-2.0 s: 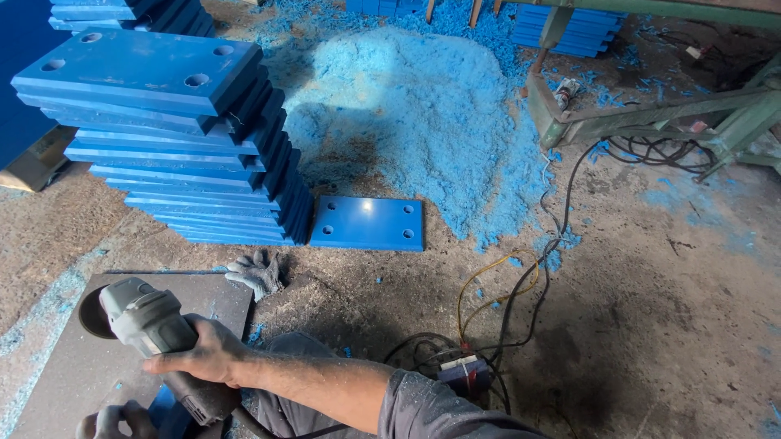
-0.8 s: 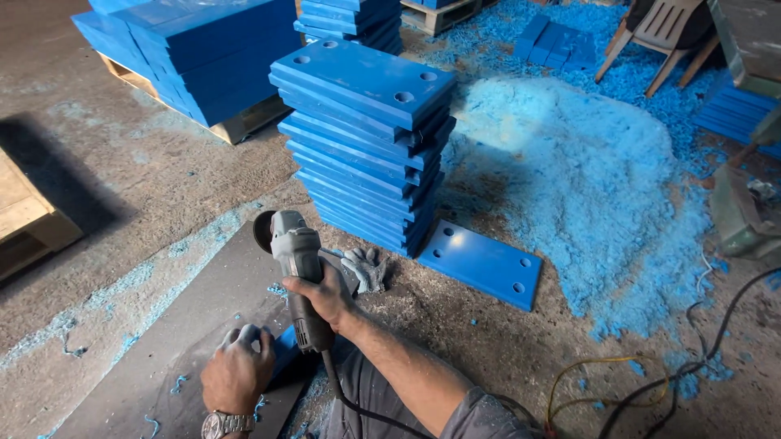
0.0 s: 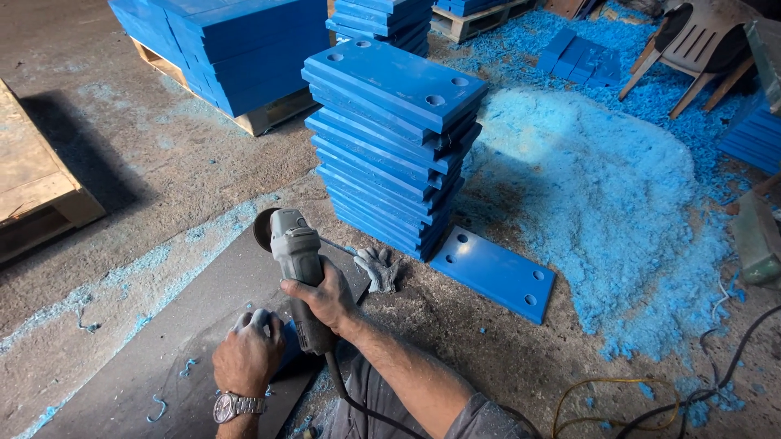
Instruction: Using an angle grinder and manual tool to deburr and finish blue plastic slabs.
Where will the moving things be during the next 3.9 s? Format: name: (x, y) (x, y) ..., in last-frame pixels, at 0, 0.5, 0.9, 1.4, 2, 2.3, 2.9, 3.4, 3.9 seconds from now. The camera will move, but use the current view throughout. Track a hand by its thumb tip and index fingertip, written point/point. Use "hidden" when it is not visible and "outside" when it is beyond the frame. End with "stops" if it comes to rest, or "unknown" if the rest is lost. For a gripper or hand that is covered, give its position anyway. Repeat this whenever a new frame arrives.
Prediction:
angle grinder: (301, 271) (300, 272) (299, 275) (317, 269) (320, 268) (313, 266) stops
blue plastic slab with four holes: (287, 343) (283, 341) (286, 346) (298, 345) (294, 353) (274, 360) (278, 353) (278, 351) (287, 339)
left hand: (276, 318)/(264, 329) (277, 319)/(262, 327) (276, 322)/(265, 326) (291, 315)/(284, 318) (301, 318)/(295, 324) (320, 364)/(299, 338) (322, 350)/(299, 332) (321, 346)/(298, 334) (292, 354)/(268, 335)
right hand: (286, 287)/(294, 271) (284, 288)/(294, 271) (283, 293)/(291, 280) (307, 282)/(314, 254) (311, 281)/(319, 256) (303, 279)/(310, 257) stops

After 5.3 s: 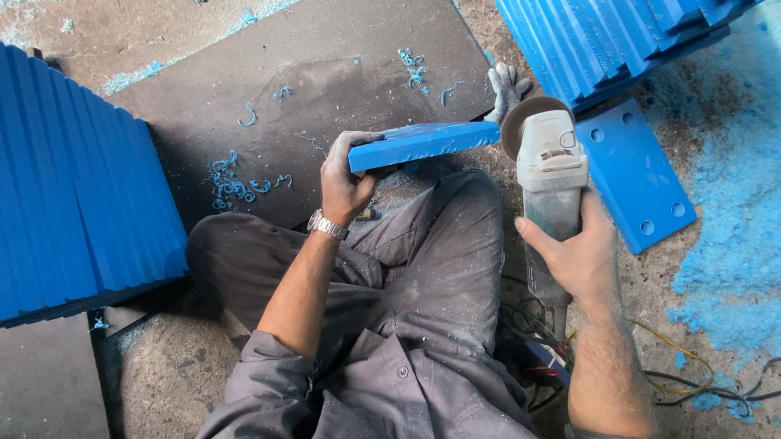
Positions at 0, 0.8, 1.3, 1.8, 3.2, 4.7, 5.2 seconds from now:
angle grinder: (552, 201) (518, 199) (477, 206) (469, 209) (472, 235) (594, 246) (557, 230)
blue plastic slab with four holes: (425, 141) (416, 143) (414, 147) (411, 147) (417, 149) (409, 111) (403, 109)
left hand: (367, 166)/(370, 137) (376, 162)/(370, 137) (378, 165)/(371, 140) (374, 167)/(372, 139) (378, 172)/(376, 145) (360, 122)/(351, 85) (432, 122)/(416, 83)
right hand: (522, 222)/(558, 187) (492, 227)/(531, 194) (456, 237)/(496, 191) (446, 242)/(485, 198) (458, 270)/(478, 222) (601, 274)/(581, 237) (535, 266)/(576, 224)

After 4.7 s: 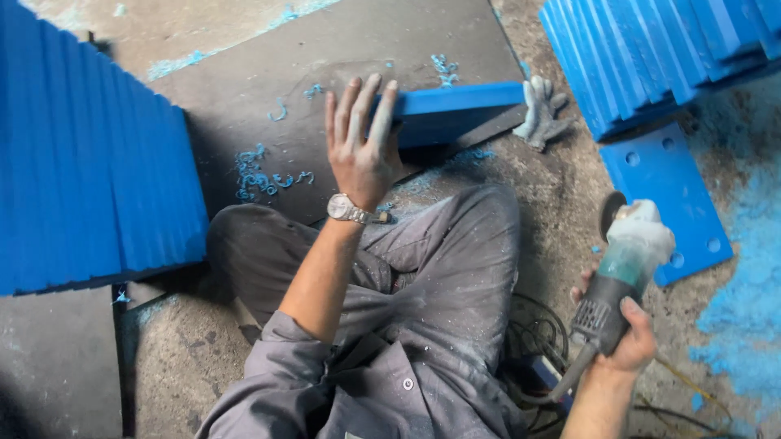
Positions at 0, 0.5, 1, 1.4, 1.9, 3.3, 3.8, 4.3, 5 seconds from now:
angle grinder: (622, 271) (584, 248) (575, 223) (574, 216) (555, 253) stops
blue plastic slab with four holes: (445, 112) (440, 109) (448, 92) (449, 87) (429, 104) (369, 160) (377, 152) (368, 155) (365, 151)
small hand deburring tool: (379, 217) (379, 217) (379, 217) (379, 217) (379, 217) (375, 239) (374, 207) (318, 149) (318, 165)
left hand: (395, 118)/(390, 80) (467, 124)/(456, 82) (475, 106)/(464, 69) (478, 103)/(467, 65) (465, 114)/(443, 83) (308, 174)/(284, 162) (323, 180)/(308, 168) (357, 214)/(303, 173) (347, 205)/(307, 173)
right hand: (627, 301)/(609, 260) (555, 282)/(605, 245) (558, 255)/(570, 222) (552, 255)/(564, 220) (509, 189)/(517, 182) (380, 248)/(379, 226) (373, 220)/(384, 194) (328, 155)/(334, 145) (331, 171)/(342, 164)

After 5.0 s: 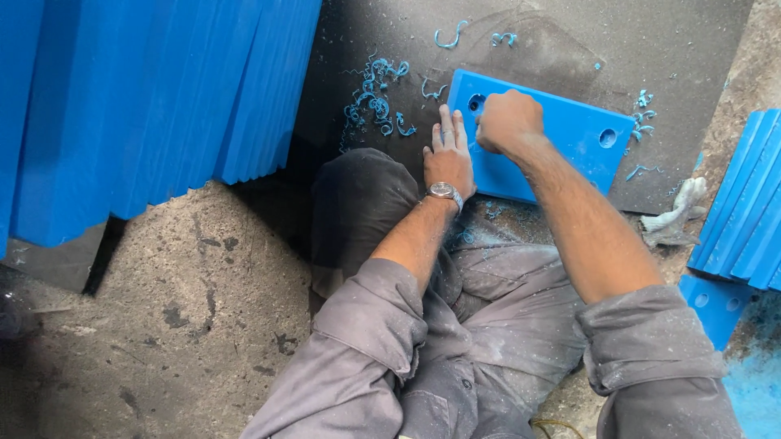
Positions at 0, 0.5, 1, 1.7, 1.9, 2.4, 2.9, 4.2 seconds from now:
blue plastic slab with four holes: (537, 138) (538, 147) (522, 148) (518, 146) stops
small hand deburring tool: (483, 118) (502, 112) (630, 139) (613, 153) (596, 148) (616, 135) (612, 199) (599, 196)
left hand: (465, 170)/(454, 110) (465, 178)/(453, 116) (478, 183)/(516, 156) (488, 199)/(514, 160) (490, 199)/(514, 158) (486, 197)/(512, 160) (489, 200)/(516, 160) (483, 185)/(516, 156)
right hand: (480, 127)/(496, 126) (510, 109)/(524, 98) (614, 147)/(629, 136) (603, 154)/(628, 159) (587, 150)/(614, 154) (604, 133)/(640, 137) (596, 203)/(606, 197) (592, 189)/(626, 198)

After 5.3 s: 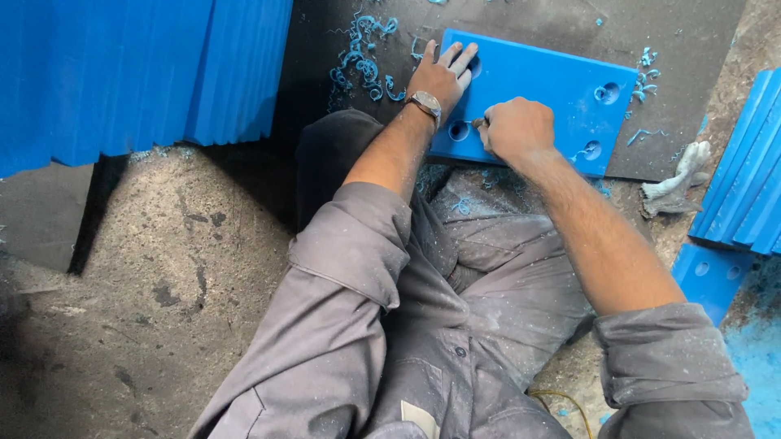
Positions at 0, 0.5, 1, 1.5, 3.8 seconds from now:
blue plastic slab with four holes: (532, 104) (535, 97) (533, 97) (531, 95) (631, 117)
small hand deburring tool: (482, 123) (479, 120) (476, 116) (453, 118) hidden
left hand: (447, 91)/(466, 67) (450, 89)/(465, 66) (443, 88)/(459, 70) (445, 95)/(462, 68) (528, 196)/(537, 217)
right hand: (480, 129)/(495, 135) (454, 133)/(469, 133) (472, 118)/(485, 115) (453, 117)/(469, 119) unknown

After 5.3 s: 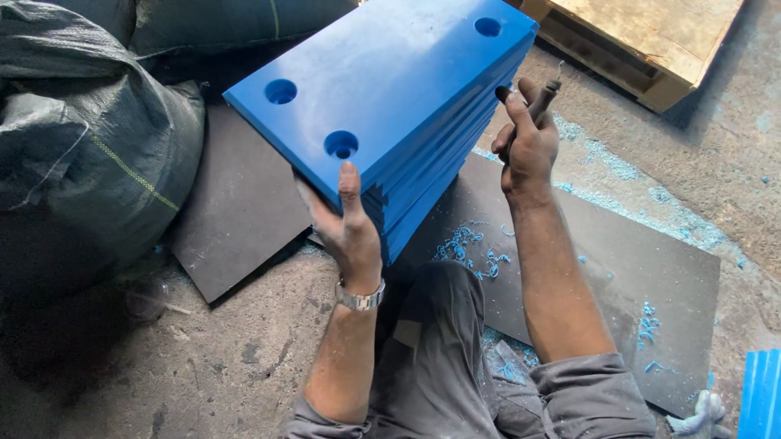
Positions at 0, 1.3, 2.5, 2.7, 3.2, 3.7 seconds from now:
blue plastic slab with four holes: (384, 85) (457, 61) hidden hidden hidden hidden
small hand deburring tool: (537, 110) (534, 415) outside stops
left hand: (350, 175)/(304, 160) (579, 223)/(580, 202) outside outside outside outside
right hand: (513, 100)/(520, 86) (530, 405)/(519, 395) outside outside outside outside

